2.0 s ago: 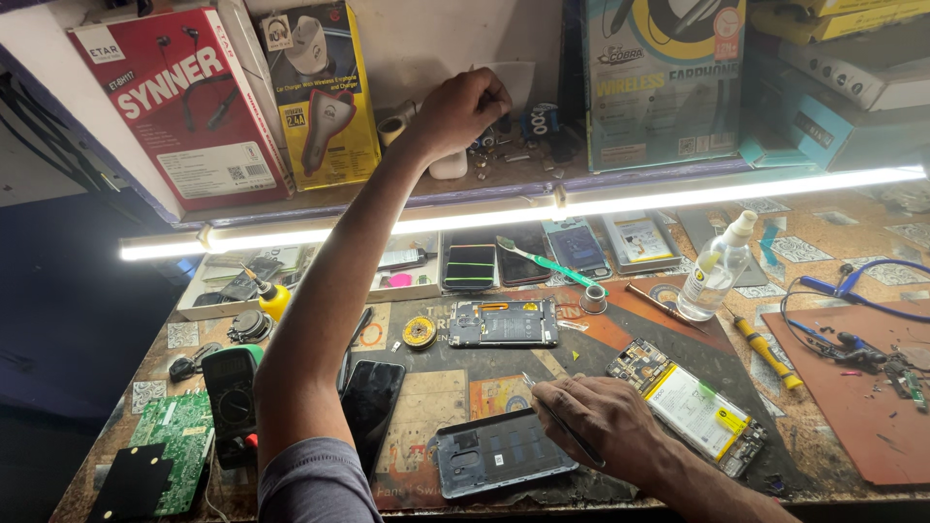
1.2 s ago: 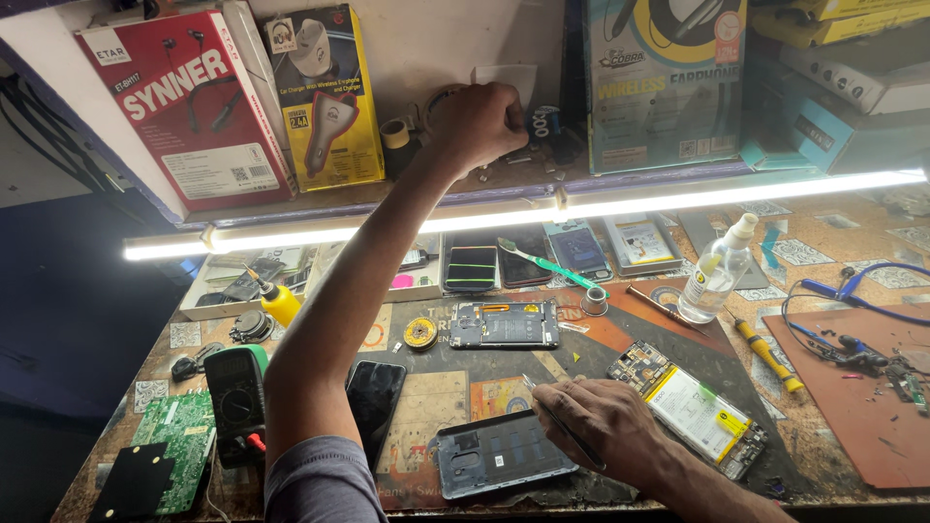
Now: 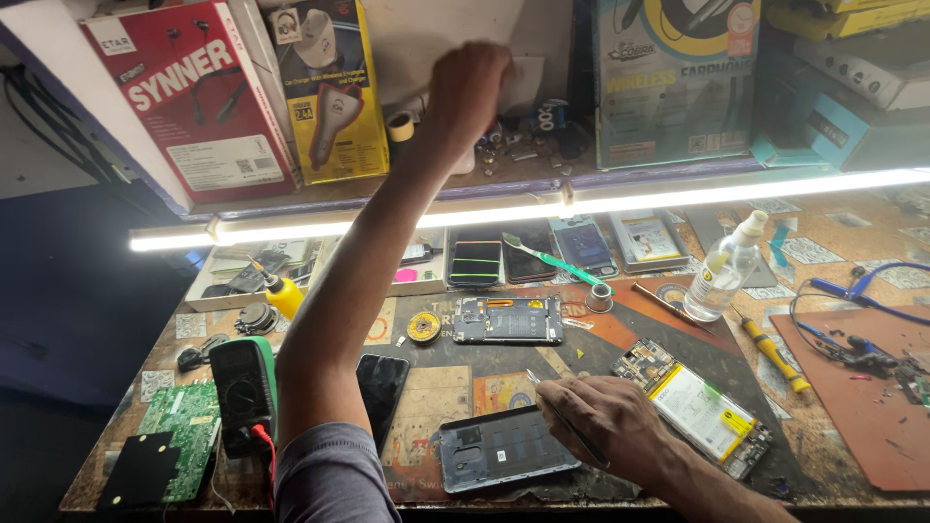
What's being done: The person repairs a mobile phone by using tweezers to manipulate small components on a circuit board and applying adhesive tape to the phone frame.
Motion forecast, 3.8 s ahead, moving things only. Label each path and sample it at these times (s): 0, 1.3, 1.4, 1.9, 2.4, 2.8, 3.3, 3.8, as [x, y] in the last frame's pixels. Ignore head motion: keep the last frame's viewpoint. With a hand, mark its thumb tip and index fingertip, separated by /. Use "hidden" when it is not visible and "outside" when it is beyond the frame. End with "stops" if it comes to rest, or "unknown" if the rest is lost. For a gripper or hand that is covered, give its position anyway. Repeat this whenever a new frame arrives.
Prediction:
red tape roll: hidden [474, 64] [465, 73] [389, 479] outside outside outside outside
black metal tweezers: [568, 420] [567, 422] [565, 422] [591, 418] outside outside outside outside
left hand: [520, 77]/[498, 84] [474, 89]/[455, 77] [468, 100]/[449, 87] [349, 456]/[340, 419] outside/[447, 504] outside outside [413, 123]/[423, 99]
right hand: [548, 417]/[544, 391] [548, 419]/[541, 387] [547, 420]/[541, 387] [564, 402]/[556, 381] outside outside outside outside

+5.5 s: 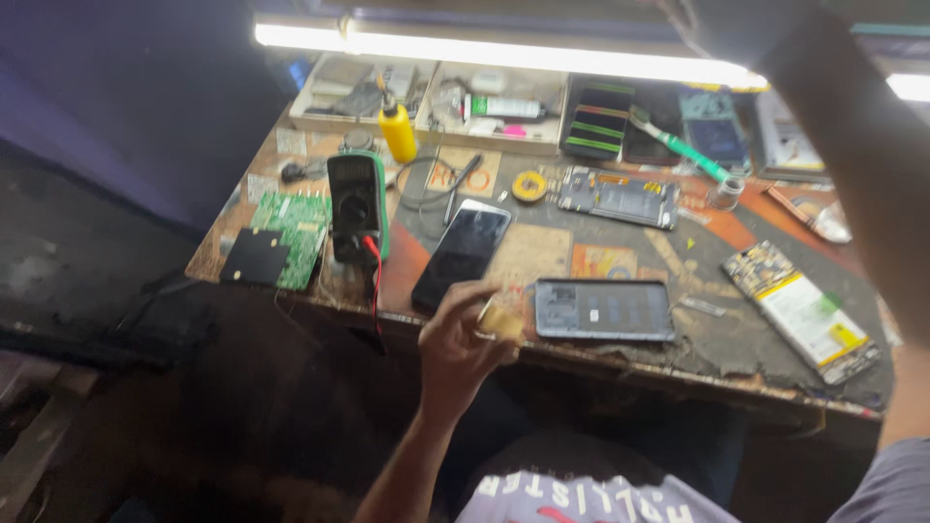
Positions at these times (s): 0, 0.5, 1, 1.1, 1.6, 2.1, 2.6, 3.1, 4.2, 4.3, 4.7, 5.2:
small pale yellow tape roll: [498, 320] [515, 384] [542, 339] [557, 337] [644, 359] [646, 376] [638, 384] [642, 370] [642, 375] [642, 376] [648, 377] [664, 373]
black metal tweezers: hidden hidden hidden hidden [699, 415] [705, 382] [707, 406] [710, 414] [706, 418] [705, 418] [714, 413] [716, 411]
left hand: [518, 342]/[499, 296] [507, 390]/[522, 359] [565, 380]/[548, 333] [580, 377]/[557, 333] [646, 400]/[631, 369] [635, 399]/[630, 379] [623, 396]/[625, 387] [642, 401]/[644, 379] [644, 400]/[647, 383] stops

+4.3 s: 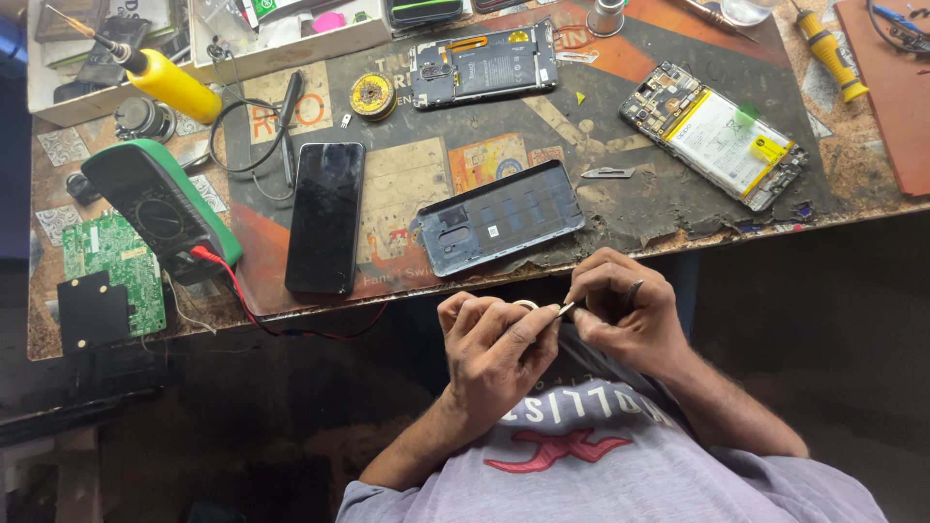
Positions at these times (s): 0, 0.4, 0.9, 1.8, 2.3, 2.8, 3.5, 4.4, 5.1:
small pale yellow tape roll: [539, 312] [543, 314] [551, 313] [487, 330] [483, 336] [455, 322] [453, 280] [474, 248] [460, 278]
black metal tweezers: [631, 296] [638, 289] [640, 285] [433, 133] [448, 132] stops
blue-grey phone back cover: [501, 218] [501, 218] [501, 218] [501, 218] [484, 230] [488, 39] [478, 67] stops
small steel scalpel blade: [607, 173] [607, 173] [607, 173] [607, 173] [607, 173] [607, 173] [607, 173] [550, 204] [555, 266]
left hand: [560, 322]/[553, 308] [563, 322]/[556, 307] [561, 321]/[555, 307] [495, 347]/[483, 305] [493, 352]/[481, 320] [466, 333]/[445, 307] [466, 280]/[442, 265] [482, 247]/[463, 225] [443, 253]/[449, 258]
right hand: [579, 312]/[575, 300] [578, 314]/[573, 279] [585, 304]/[581, 263] [454, 119]/[452, 118] [503, 184]/[507, 168] outside [607, 170]/[603, 139] [570, 204]/[571, 196] [520, 263]/[510, 253]

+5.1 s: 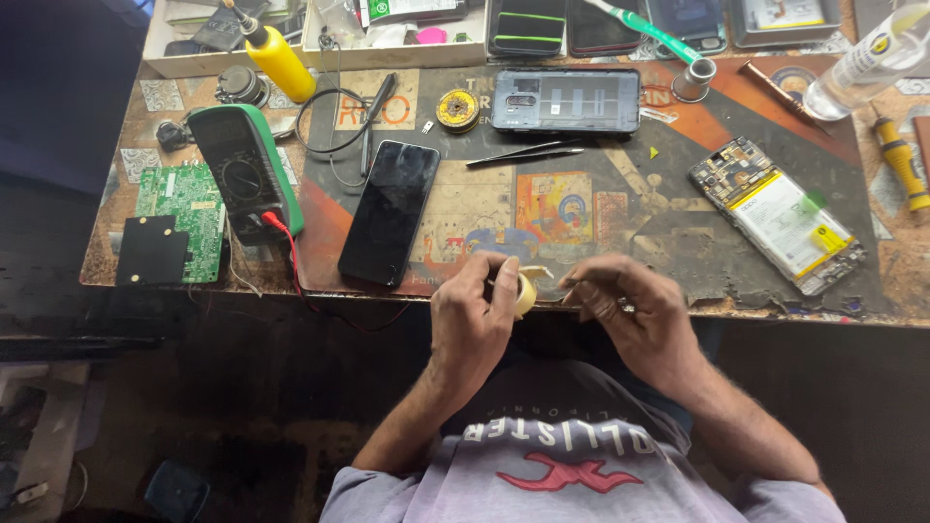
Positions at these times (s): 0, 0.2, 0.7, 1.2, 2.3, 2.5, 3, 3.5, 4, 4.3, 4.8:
small pale yellow tape roll: [519, 292] [535, 276] [550, 268] [547, 246] [551, 250] [549, 246] [543, 242] stops
small steel scalpel blade: [613, 301] [575, 266] [566, 219] [597, 225] [570, 257] hidden hidden hidden hidden hidden hidden
left hand: [509, 265]/[510, 271] [533, 247]/[525, 252] [559, 277]/[541, 237] [553, 270]/[548, 234] [541, 270]/[551, 241] [542, 269]/[550, 238] [539, 266]/[546, 235] stops
right hand: [582, 290]/[574, 279] [583, 272]/[576, 264] [577, 229]/[578, 216] [609, 236]/[606, 217] [572, 267]/[572, 237] [566, 267]/[564, 234] [565, 267]/[560, 228] [564, 280]/[557, 232] [557, 287]/[552, 238] stops

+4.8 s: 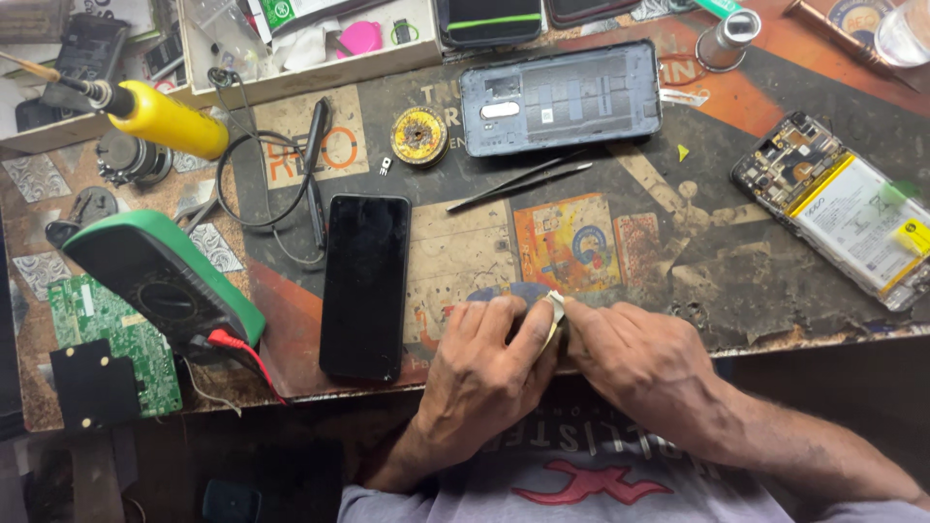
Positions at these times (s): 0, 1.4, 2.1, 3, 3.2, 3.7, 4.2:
right hand: [578, 345]/[568, 299] [576, 326]/[571, 301] [576, 329]/[572, 301] [590, 362]/[582, 319] [590, 339]/[584, 313] [569, 333]/[563, 302] [569, 330]/[563, 300]

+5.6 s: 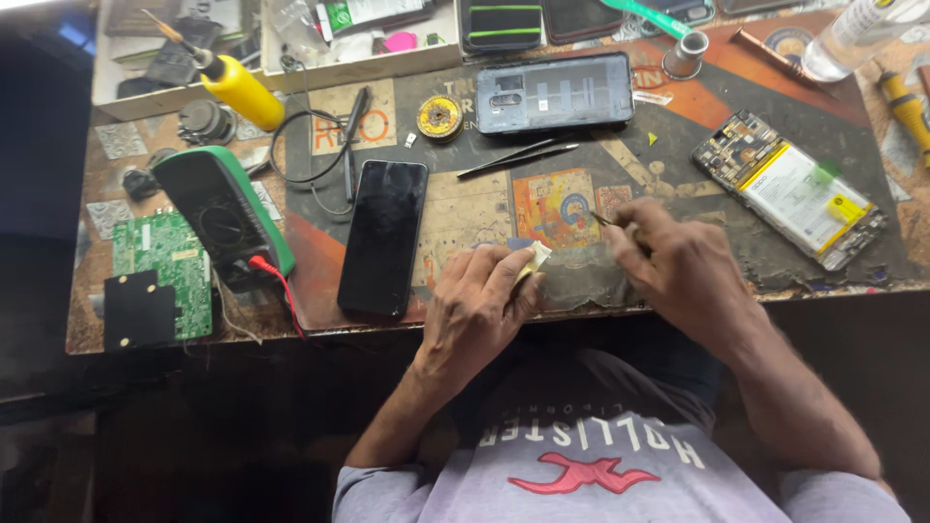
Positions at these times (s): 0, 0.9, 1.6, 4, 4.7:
small pale yellow tape roll: [530, 264] [547, 278] [548, 273] hidden hidden
thin cut strip of tape: hidden hidden [560, 251] [604, 232] [569, 300]
left hand: [538, 279]/[528, 253] [549, 287]/[547, 259] [544, 290]/[548, 257] outside [572, 314]/[567, 296]
right hand: [613, 242]/[613, 227] [572, 270]/[566, 252] [575, 257]/[577, 243] [623, 249]/[622, 236] [594, 305]/[589, 294]

